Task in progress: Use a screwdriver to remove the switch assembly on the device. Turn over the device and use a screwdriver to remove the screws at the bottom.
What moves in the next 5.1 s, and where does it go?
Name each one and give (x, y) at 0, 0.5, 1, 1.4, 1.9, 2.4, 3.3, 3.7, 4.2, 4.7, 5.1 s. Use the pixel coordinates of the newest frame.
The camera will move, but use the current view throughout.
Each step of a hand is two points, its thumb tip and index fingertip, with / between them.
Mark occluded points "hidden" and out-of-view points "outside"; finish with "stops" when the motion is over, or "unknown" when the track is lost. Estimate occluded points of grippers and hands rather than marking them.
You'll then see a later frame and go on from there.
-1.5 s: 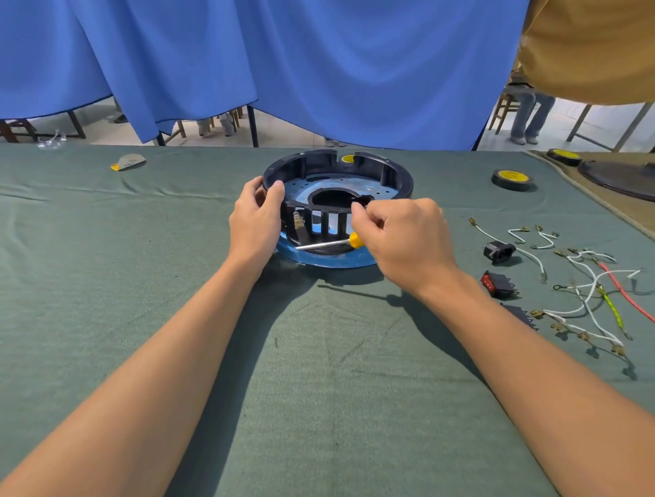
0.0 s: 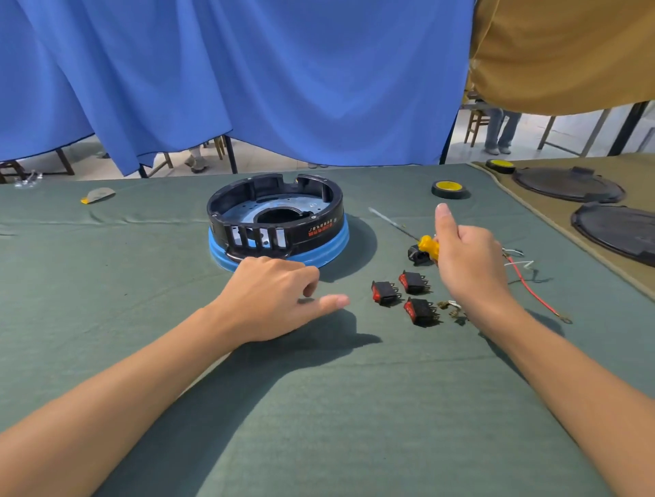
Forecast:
round blue and black appliance base: (277, 222) (277, 222) (277, 222) (277, 222) (277, 222) (277, 222) (275, 216) (305, 163) (302, 176) (297, 193) (292, 215)
yellow-handled screwdriver: (426, 244) (424, 255) (429, 255) (428, 254) (429, 256) (428, 257) (392, 204) (397, 181) (399, 197) (381, 198) (376, 193)
red and black rocker switch: hidden (347, 304) (386, 309) (378, 319) (382, 311) (379, 310) (387, 315) stops
left hand: (344, 298)/(298, 296) (377, 320)/(358, 293) (407, 332)/(406, 289) (390, 341)/(395, 297) (398, 326)/(387, 301) (386, 322)/(390, 316) (323, 241)/(303, 221) (323, 161)/(300, 151) (261, 120)/(278, 142) (236, 149)/(254, 187) (235, 206)/(247, 220)
right hand: (440, 204)/(459, 259) (438, 212)/(456, 267) (442, 211)/(456, 266) (443, 212)/(458, 267) (441, 214)/(457, 268) (439, 214)/(455, 268) (389, 201)/(398, 235) (395, 183)/(388, 213) (370, 185)/(377, 220) (359, 227)/(366, 214) (357, 219)/(361, 214)

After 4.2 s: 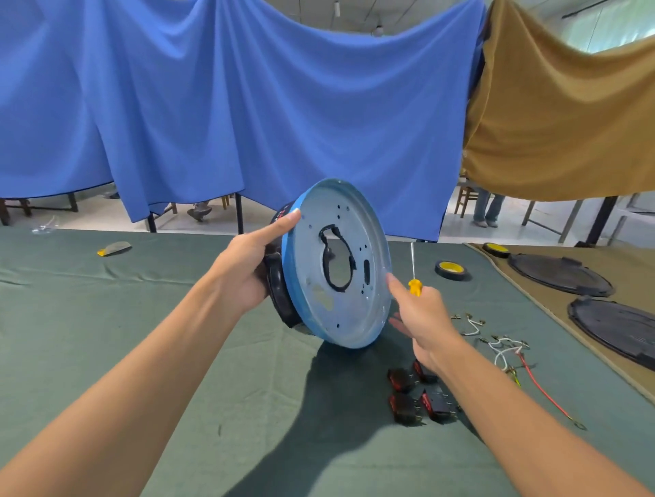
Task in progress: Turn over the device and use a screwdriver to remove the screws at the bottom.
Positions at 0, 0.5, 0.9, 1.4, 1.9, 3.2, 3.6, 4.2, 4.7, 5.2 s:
round blue and black appliance base: (330, 262) (319, 272) (310, 290) (312, 289) (309, 285) (308, 292) (301, 299) stops
yellow-handled screwdriver: (414, 285) (394, 281) (390, 276) (394, 271) (386, 255) (381, 264) stops
left hand: (303, 217)/(310, 231) (270, 232)/(280, 264) (256, 278)/(265, 290) (285, 249)/(273, 233) (368, 307)/(366, 302) (371, 304)/(367, 293) (381, 299)/(355, 285) (379, 309)/(342, 300) (381, 306)/(365, 284) (380, 306)/(368, 289)
right hand: (388, 272)/(392, 304) (372, 307)/(379, 294) (371, 299)/(376, 294) (377, 273)/(402, 286) (377, 253)/(382, 253) (369, 238)/(386, 242) (370, 236)/(389, 236) (375, 236)/(393, 238) (374, 234)/(393, 233) (370, 235)/(386, 232)

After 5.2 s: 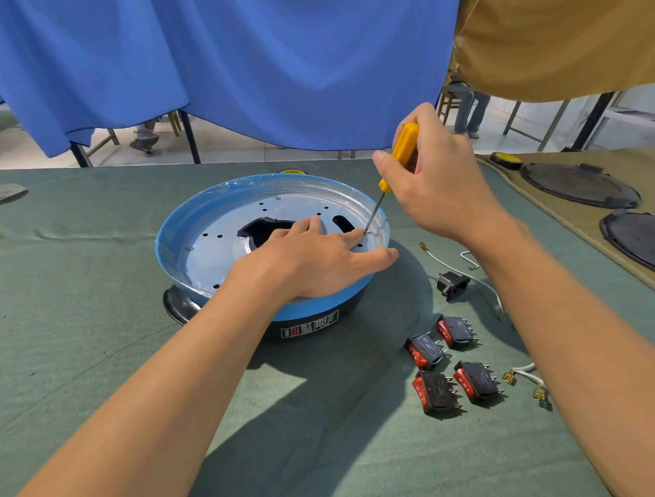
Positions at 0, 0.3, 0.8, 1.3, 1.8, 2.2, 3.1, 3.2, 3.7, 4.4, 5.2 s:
yellow-handled screwdriver: (386, 185) (382, 187) (377, 179) (378, 182) (372, 181) (377, 183) (373, 183) (367, 183) (366, 182) (375, 180) (373, 178)
left hand: (391, 252)/(366, 226) (392, 252)/(365, 226) (391, 254)/(368, 227) (395, 254)/(370, 228) (396, 258)/(369, 232) (395, 259)/(374, 237) (391, 252)/(365, 226) (392, 253)/(365, 227) (391, 254)/(363, 225) (396, 261)/(356, 234) (401, 262)/(356, 234)
right hand: (372, 145)/(395, 139) (364, 151)/(388, 143) (375, 150)/(397, 148) (366, 160)/(401, 167) (361, 170)/(374, 175) (375, 177)/(371, 183) (357, 162)/(390, 177) (350, 171)/(379, 175) (336, 180)/(373, 175) (379, 182)/(375, 180) (370, 183)/(374, 178)

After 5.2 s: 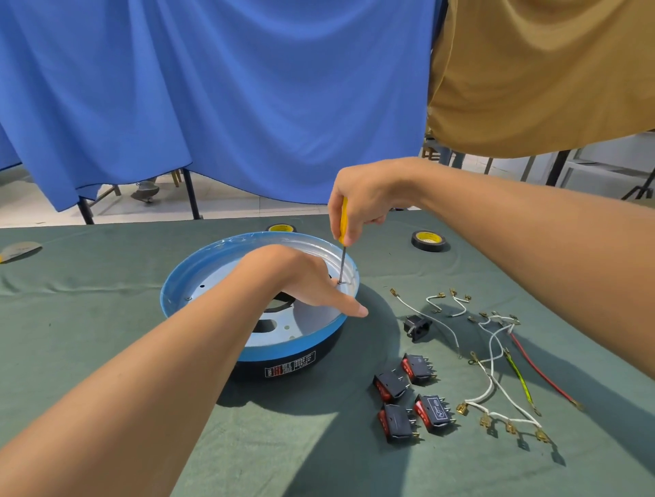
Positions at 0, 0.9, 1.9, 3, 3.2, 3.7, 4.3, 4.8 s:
right hand: (342, 242)/(345, 238) (332, 214)/(363, 234) (330, 240)/(350, 233) (331, 212)/(358, 215) (330, 223)/(348, 220) (328, 205)/(365, 209) (337, 224)/(351, 220) (327, 206)/(359, 209)

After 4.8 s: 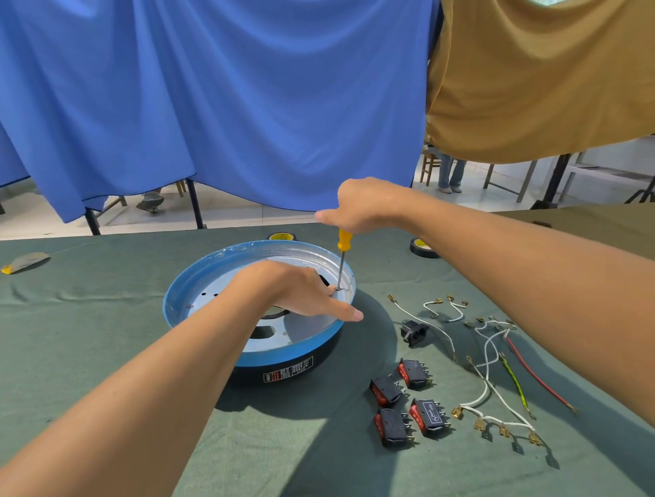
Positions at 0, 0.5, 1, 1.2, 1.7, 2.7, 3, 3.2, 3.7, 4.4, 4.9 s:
right hand: (324, 215)/(354, 218) (339, 221)/(352, 221) (334, 231)/(349, 231) (342, 238)/(346, 239) (321, 226)/(366, 239) (335, 243)/(345, 239) (336, 231)/(363, 231) (330, 245)/(341, 240) (322, 220)/(361, 230) (325, 225)/(353, 223) (335, 222)/(358, 230)

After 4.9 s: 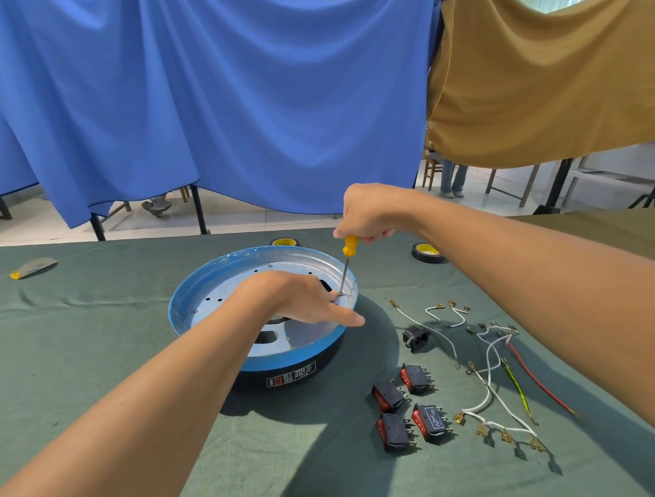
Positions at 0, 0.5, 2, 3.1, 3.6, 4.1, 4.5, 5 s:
right hand: (337, 229)/(359, 236) (340, 237)/(354, 235) (338, 233)/(347, 234) (321, 225)/(355, 226) (343, 230)/(349, 232) (333, 229)/(359, 229) (327, 226)/(363, 229) (346, 240)/(366, 242)

